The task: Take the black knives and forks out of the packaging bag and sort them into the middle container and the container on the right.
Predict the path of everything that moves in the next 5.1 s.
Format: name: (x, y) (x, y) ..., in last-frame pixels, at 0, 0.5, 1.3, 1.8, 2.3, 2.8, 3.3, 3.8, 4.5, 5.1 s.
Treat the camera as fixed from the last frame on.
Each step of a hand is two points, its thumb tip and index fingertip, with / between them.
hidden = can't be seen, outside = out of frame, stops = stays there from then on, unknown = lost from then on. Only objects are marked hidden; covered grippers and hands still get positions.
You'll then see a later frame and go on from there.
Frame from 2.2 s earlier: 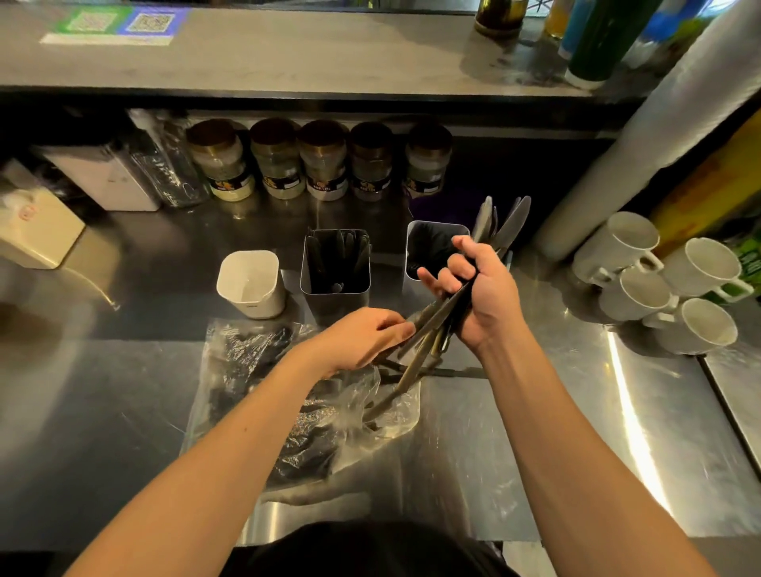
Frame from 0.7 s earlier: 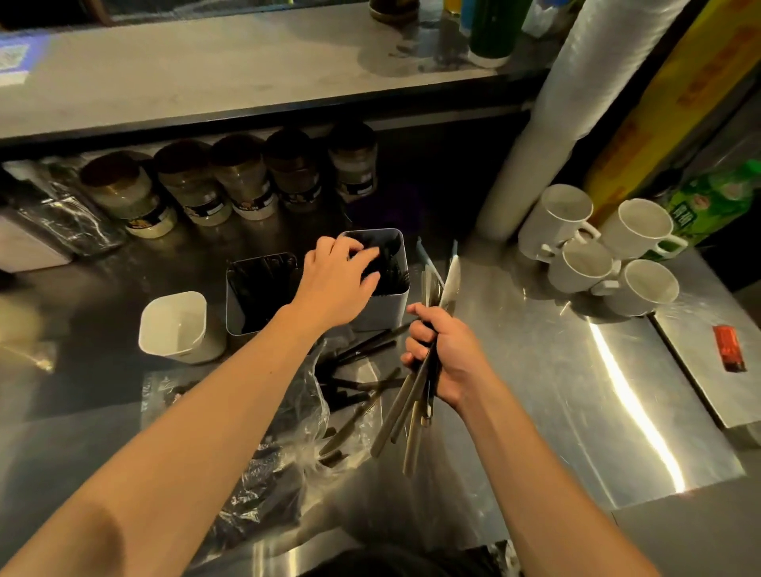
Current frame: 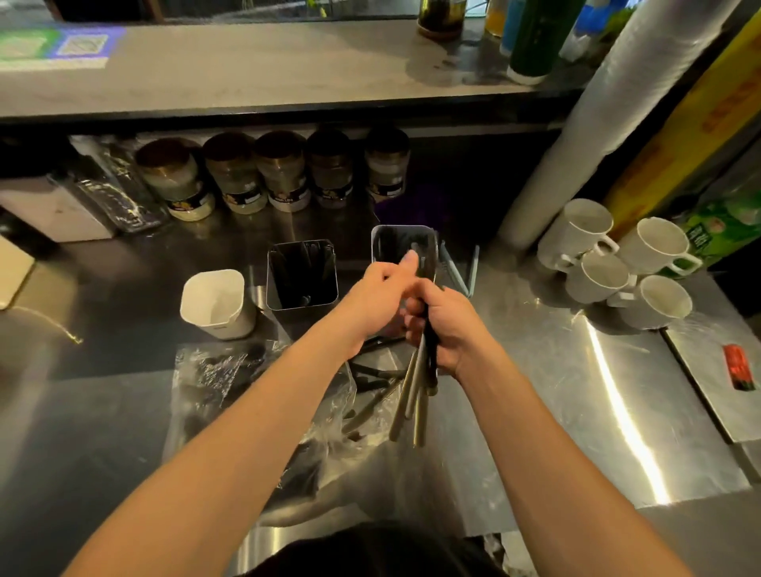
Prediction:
bunch of black plastic knives: (421, 351) (402, 303) (387, 319) (384, 319) (381, 305) (368, 312) (359, 324) (366, 327) (440, 343) (411, 335)
few black plastic knives: hidden hidden hidden hidden hidden (296, 263) (263, 219) hidden hidden hidden
left hand: (423, 254)/(417, 283) (403, 288)/(407, 277) (401, 268)/(397, 278) (377, 271)/(396, 272) (372, 264)/(386, 252) (296, 250)/(308, 241) (268, 215)/(271, 202) (283, 252)/(294, 243) (385, 181)/(389, 173) (431, 272)/(431, 276)
right hand: (403, 275)/(400, 288) (393, 272)/(388, 269) (374, 298)/(375, 279) (384, 284)/(367, 279) (391, 264)/(385, 261) (374, 273)/(362, 278) (359, 286)/(353, 290) (357, 285)/(348, 291) (443, 304)/(427, 288) (409, 288)/(390, 289)

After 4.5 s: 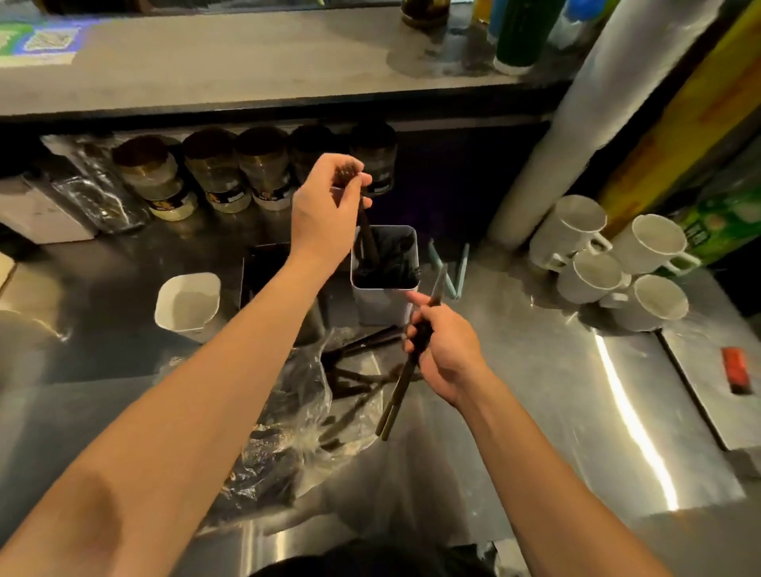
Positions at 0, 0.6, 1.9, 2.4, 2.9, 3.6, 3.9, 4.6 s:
clear plastic packaging bag: (285, 434) (285, 434) (217, 439) (208, 446) (220, 433) (234, 417) (251, 412) (254, 413)
bunch of black plastic knives: (416, 351) (385, 343) hidden hidden hidden hidden hidden hidden
bunch of black plastic forks and knives: hidden hidden hidden hidden hidden hidden (257, 424) (347, 391)
left hand: (355, 182)/(360, 174) (405, 278)/(406, 282) (331, 405)/(309, 397) (319, 406)/(313, 408) (175, 465)/(178, 457) (178, 455)/(170, 442) (162, 445)/(175, 435) (249, 427)/(239, 390)
right hand: (420, 311)/(404, 294) (383, 295)/(364, 296) (308, 356)/(305, 363) (306, 412)/(295, 400) (226, 481)/(205, 433) (236, 436)/(247, 431) (248, 431)/(252, 422) (337, 409)/(335, 395)

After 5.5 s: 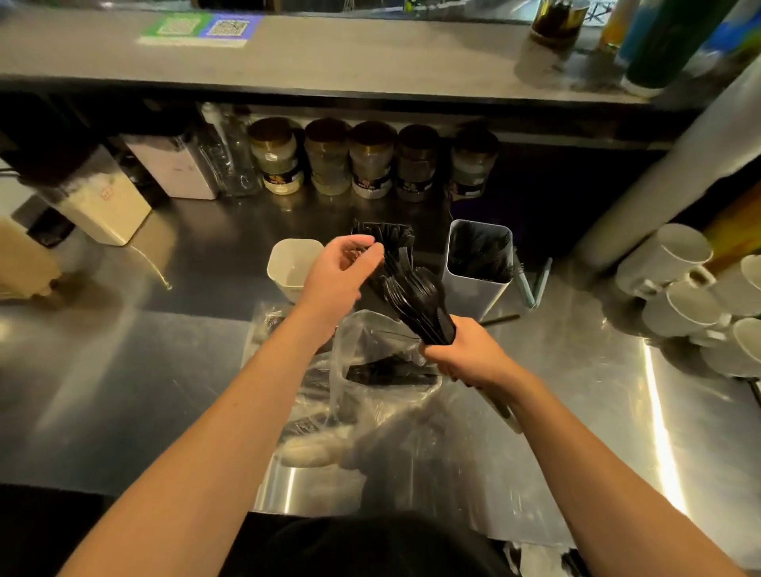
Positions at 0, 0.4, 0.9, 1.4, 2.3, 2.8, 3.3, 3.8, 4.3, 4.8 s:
bunch of black plastic forks and knives: (438, 333) (454, 339) (498, 353) (535, 343) (423, 316) (363, 292) (382, 311) (485, 338) (535, 346) (536, 340)
black plastic fork: hidden (403, 277) (452, 205) hidden hidden hidden hidden hidden hidden hidden
few black plastic forks: hidden hidden hidden hidden hidden hidden hidden (452, 206) (481, 205) hidden
left hand: (379, 246)/(376, 241) (416, 269)/(415, 263) (435, 153)/(440, 148) (482, 240)/(487, 244) (325, 256)/(338, 258) (294, 237)/(284, 232) (352, 227)/(361, 223) (430, 166)/(436, 162) (471, 175)/(476, 153) (495, 226)/(498, 219)
right hand: (427, 353)/(436, 348) (440, 361)/(446, 356) (480, 368)/(487, 361) (507, 345)/(508, 353) (398, 316)/(406, 319) (335, 295)/(348, 301) (349, 315)/(366, 328) (451, 342)/(463, 355) (504, 347)/(514, 354) (506, 339)/(514, 347)

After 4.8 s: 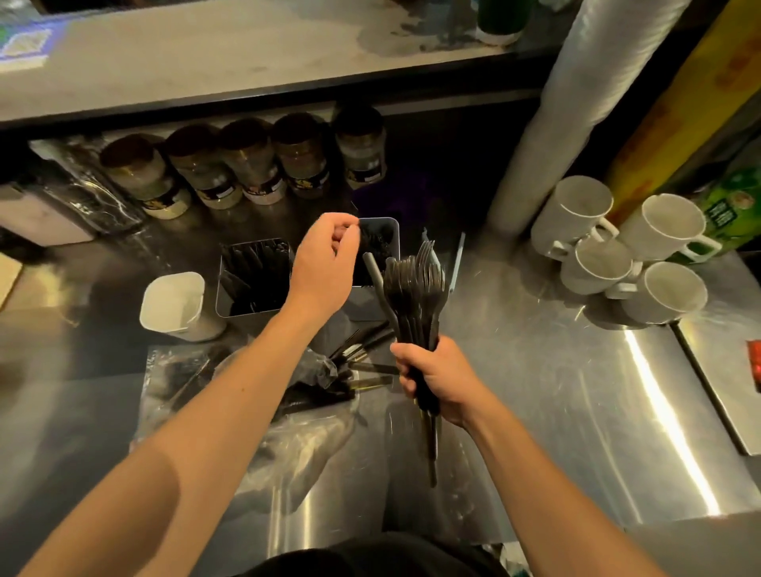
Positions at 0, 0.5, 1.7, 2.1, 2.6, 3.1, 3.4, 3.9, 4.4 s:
bunch of black plastic forks and knives: (421, 345) (401, 340) (404, 329) (413, 327) (419, 326) (419, 326) (432, 328) (446, 325) (444, 322)
few black plastic forks: hidden hidden (356, 276) (356, 274) (330, 250) (321, 256) (320, 177) (339, 199) hidden
left hand: (353, 229)/(358, 219) (374, 272)/(375, 245) (356, 243)/(350, 229) (343, 232)/(335, 225) (301, 188)/(310, 189) (349, 196)/(344, 205) (297, 135)/(292, 139) (327, 158)/(328, 154) (375, 227)/(375, 223)
right hand: (390, 351)/(399, 358) (373, 330)/(374, 346) (369, 327)/(384, 329) (386, 312)/(393, 326) (390, 318)/(399, 325) (384, 321)/(396, 328) (402, 318)/(412, 326) (418, 309)/(425, 317) (417, 304)/(423, 315)

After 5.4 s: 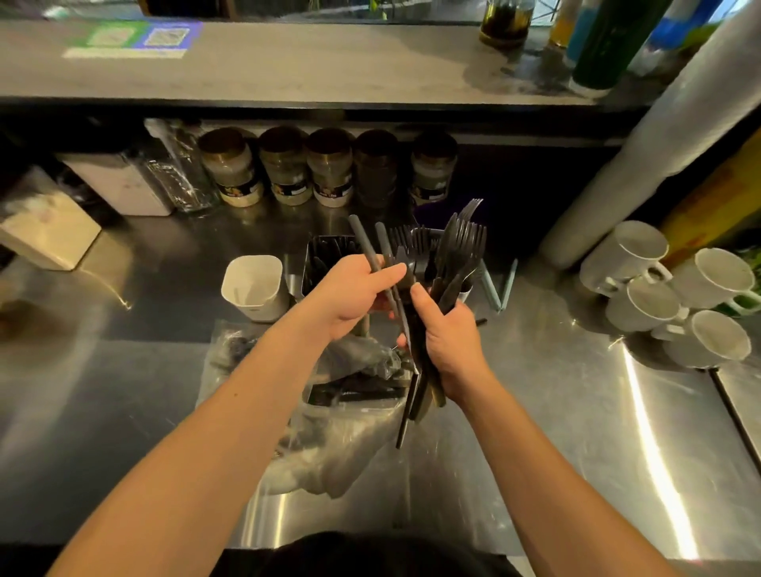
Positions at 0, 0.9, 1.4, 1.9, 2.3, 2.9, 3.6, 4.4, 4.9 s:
bunch of black plastic forks and knives: (433, 315) (401, 315) (407, 315) (409, 316) (410, 319) (436, 332) (499, 343) (477, 339) (474, 355)
few black plastic knives: (383, 280) (272, 210) (305, 225) (308, 233) hidden hidden hidden hidden hidden
few black plastic forks: hidden hidden hidden hidden hidden (392, 273) (424, 244) hidden hidden
left hand: (401, 267)/(411, 278) (262, 188)/(265, 185) (313, 211)/(315, 203) (311, 206)/(314, 190) (354, 263)/(357, 246) (386, 246)/(386, 239) (426, 235)/(424, 211) (489, 276)/(472, 265) (461, 263)/(456, 255)
right hand: (414, 285)/(398, 303) (381, 286)/(378, 295) (388, 289)/(386, 298) (386, 293)/(385, 301) (385, 291)/(382, 302) (416, 300)/(406, 315) (479, 312)/(467, 326) (444, 308)/(456, 316) (446, 302)/(449, 310)

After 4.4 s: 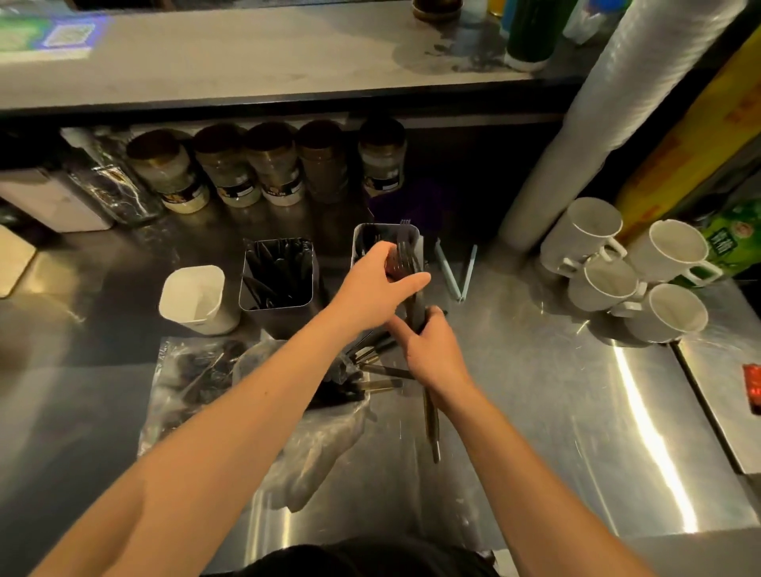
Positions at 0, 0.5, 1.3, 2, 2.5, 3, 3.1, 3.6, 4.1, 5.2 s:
clear plastic packaging bag: (285, 428) (285, 428) (285, 428) (285, 428) (285, 428) (285, 428) (285, 428) (285, 428) (285, 428) (263, 400)
bunch of black plastic forks and knives: (421, 339) (417, 357) (434, 357) (445, 349) (438, 353) (379, 371) (364, 358) (302, 250) (288, 191) hidden
few black plastic forks: hidden (390, 267) (352, 218) (388, 230) hidden hidden hidden hidden hidden hidden
black plastic knife: hidden hidden hidden hidden hidden (332, 270) (294, 262) (220, 239) hidden hidden
left hand: (427, 272)/(411, 261) (397, 260)/(392, 252) (345, 186)/(339, 176) (387, 229)/(383, 210) (368, 248)/(380, 227) (339, 261)/(351, 264) (283, 238)/(297, 240) (222, 236)/(237, 226) (266, 289)/(272, 254) (241, 401)/(237, 400)
right hand: (385, 310)/(401, 315) (384, 304)/(390, 311) (411, 305)/(417, 332) (424, 301)/(425, 327) (426, 301)/(424, 323) (328, 322)/(330, 316) (305, 309)/(312, 305) (306, 178)/(295, 169) (280, 166)/(274, 148) (310, 427)/(306, 413)

